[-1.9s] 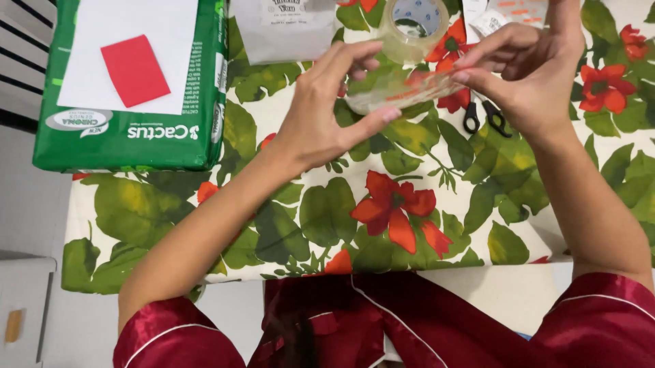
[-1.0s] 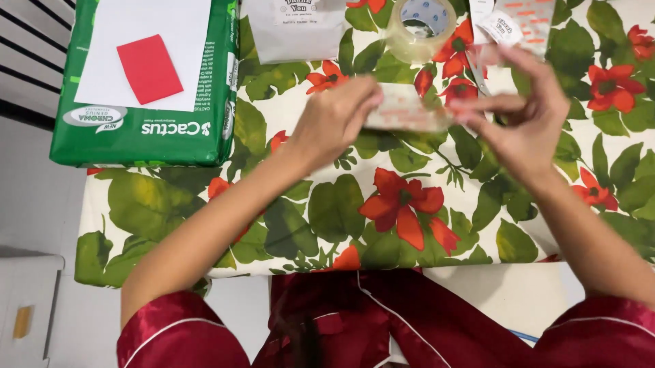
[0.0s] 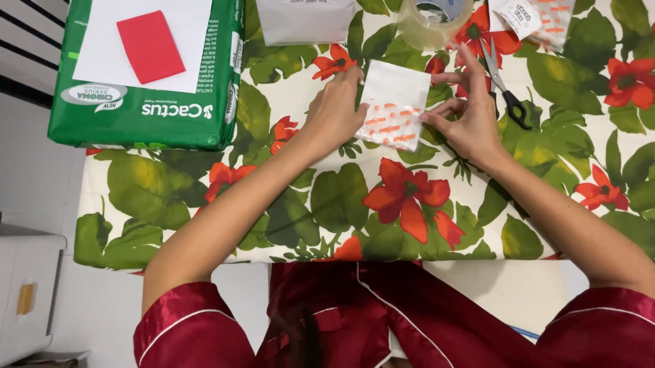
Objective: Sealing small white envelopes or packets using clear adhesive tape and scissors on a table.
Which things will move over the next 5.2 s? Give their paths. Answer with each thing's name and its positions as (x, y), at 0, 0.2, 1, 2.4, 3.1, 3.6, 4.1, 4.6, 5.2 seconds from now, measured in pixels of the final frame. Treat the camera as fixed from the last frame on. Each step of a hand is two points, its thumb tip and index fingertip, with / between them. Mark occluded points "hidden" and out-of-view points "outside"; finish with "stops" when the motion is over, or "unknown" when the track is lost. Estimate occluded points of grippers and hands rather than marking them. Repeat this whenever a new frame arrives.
white packet in orange-printed plastic sleeve: (393, 104) (397, 100) (401, 117) (395, 119) (412, 121) (412, 121) (412, 121) (412, 121) (394, 120)
strip of clear tape: hidden hidden hidden hidden (428, 78) (440, 68) (435, 88) (428, 104) (414, 135)
left hand: (363, 105)/(358, 84) (367, 101)/(362, 72) (382, 137)/(390, 86) (382, 147)/(401, 114) (440, 110)/(410, 82) (445, 66)/(431, 64) (426, 92)/(406, 104) (408, 112)/(408, 118) (394, 127)/(394, 128)
right hand: (423, 119)/(461, 46) (424, 116)/(462, 43) (425, 106)/(461, 30) (405, 109)/(416, 103) (435, 79)/(436, 78) (448, 80)/(453, 67) (447, 80)/(448, 73) (435, 95)/(443, 87) (431, 140)/(432, 130)

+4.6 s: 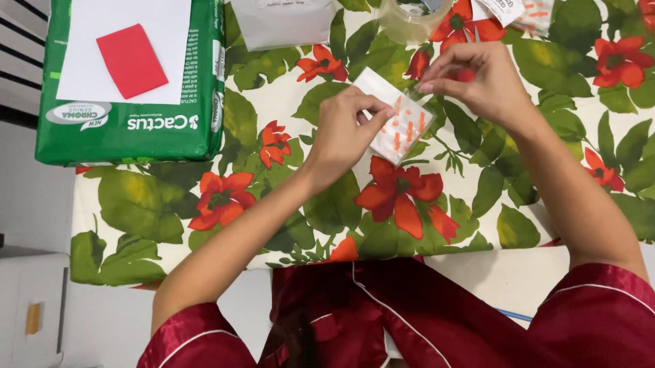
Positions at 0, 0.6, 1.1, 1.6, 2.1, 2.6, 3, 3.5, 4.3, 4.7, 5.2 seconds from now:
white packet in orange-printed plastic sleeve: (390, 116) (378, 118) (378, 107) stops
strip of clear tape: (411, 100) (401, 131) (422, 100) (396, 122) (398, 133) (392, 131) (390, 126) (389, 124) (388, 122) (389, 104) (383, 91)
left hand: (392, 109)/(392, 116) (380, 125)/(380, 126) (396, 92)/(396, 101) (371, 130)/(366, 135) (383, 145)/(373, 144) (367, 142)/(364, 143) (367, 134)/(359, 141) (367, 131)/(360, 137) (365, 128)/(356, 130) (364, 107)/(359, 103) (362, 92)/(357, 91)
right hand: (418, 91)/(426, 82) (418, 135)/(419, 125) (445, 107)/(455, 100) (414, 117)/(421, 102) (415, 122)/(423, 120) (411, 125)/(413, 118) (410, 119)/(415, 117) (409, 120)/(415, 117) (407, 121)/(415, 110) (408, 107)/(420, 56) (403, 100)/(404, 76)

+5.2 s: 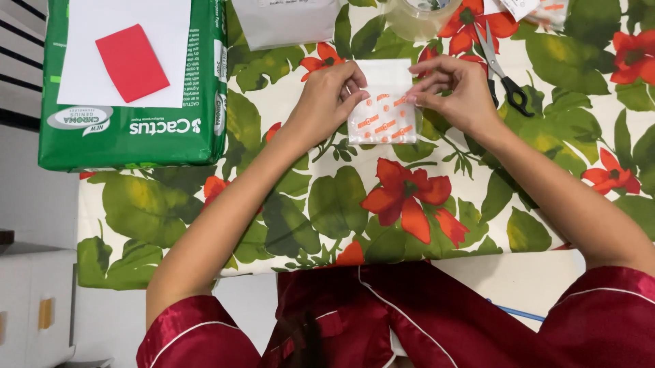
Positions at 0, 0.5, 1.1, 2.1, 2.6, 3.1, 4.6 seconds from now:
white packet in orange-printed plastic sleeve: (381, 101) (379, 93) (377, 94) (382, 88) (383, 89) stops
left hand: (365, 93)/(360, 93) (361, 89)/(357, 78) (359, 89)/(356, 67) (360, 84)/(356, 51) (363, 85)/(357, 56) (387, 111)/(373, 50) (373, 148)/(380, 90)
right hand: (407, 102)/(409, 76) (402, 93)/(407, 67) (398, 90)/(406, 62) (408, 83)/(410, 62) (418, 75)/(408, 68) (376, 130)/(373, 78) (398, 128)/(396, 93)

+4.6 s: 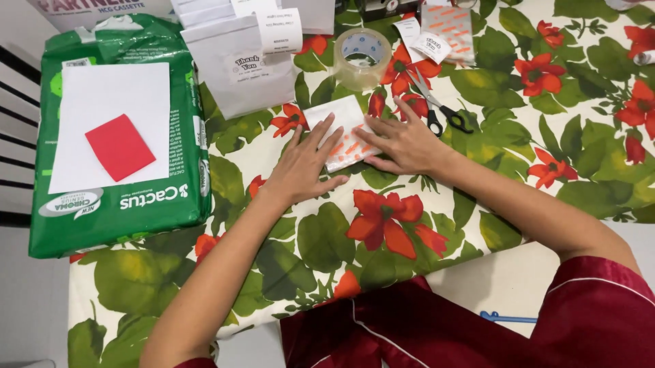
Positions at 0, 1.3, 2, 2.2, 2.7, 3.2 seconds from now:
white packet in orange-printed plastic sleeve: (342, 133) (309, 150) (271, 157) (274, 156) (254, 157) (263, 155)
white packet in orange-printed plastic sleeve: (448, 34) (448, 34) (448, 29) (448, 29) (455, 29) (422, 48)
left hand: (348, 181)/(343, 132) (293, 140)/(295, 132) (250, 138)/(255, 126) (261, 130)/(262, 123) (321, 160)/(327, 148) (335, 127)/(359, 145)
right hand: (365, 160)/(357, 132) (368, 140)/(358, 128) (461, 26)/(483, 27) (451, 36)/(467, 39) (456, 32)/(467, 28) (438, 55)/(461, 43)

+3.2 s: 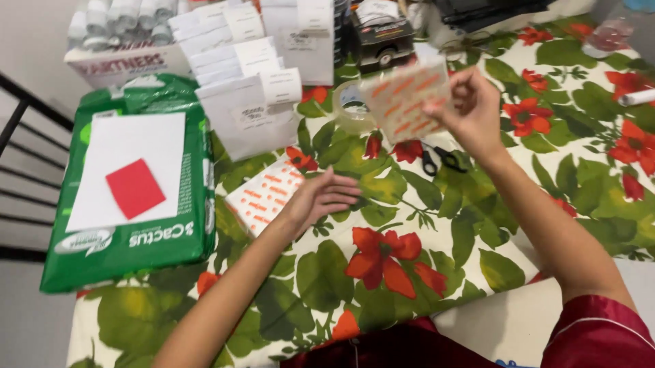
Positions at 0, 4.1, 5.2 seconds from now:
white packet in orange-printed plastic sleeve: (407, 101) (364, 188) (364, 188)
left hand: (333, 169)/(357, 185) (347, 258)/(367, 206) (352, 149)/(349, 122)
right hand: (425, 105)/(445, 94) (508, 219)/(521, 201) (361, 111)/(363, 110)

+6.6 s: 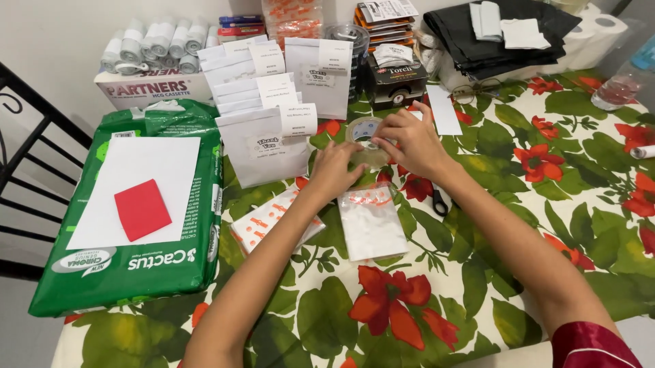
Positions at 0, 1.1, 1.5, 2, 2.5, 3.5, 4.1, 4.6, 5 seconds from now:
left hand: (363, 166)/(363, 149) (351, 202)/(351, 198) (344, 180)/(346, 178) (353, 180)/(348, 183) (355, 182)/(349, 187) (355, 194)/(353, 188) (338, 181)/(340, 178) (353, 181)/(351, 176) (350, 182)/(354, 175)
right hand: (374, 141)/(378, 141) (382, 155)/(377, 125) (381, 154)/(379, 122) (384, 149)/(379, 120) (376, 144)/(384, 111) (368, 172)/(367, 131) (371, 174)/(373, 120) (376, 169)/(380, 114) (372, 175)/(374, 116)

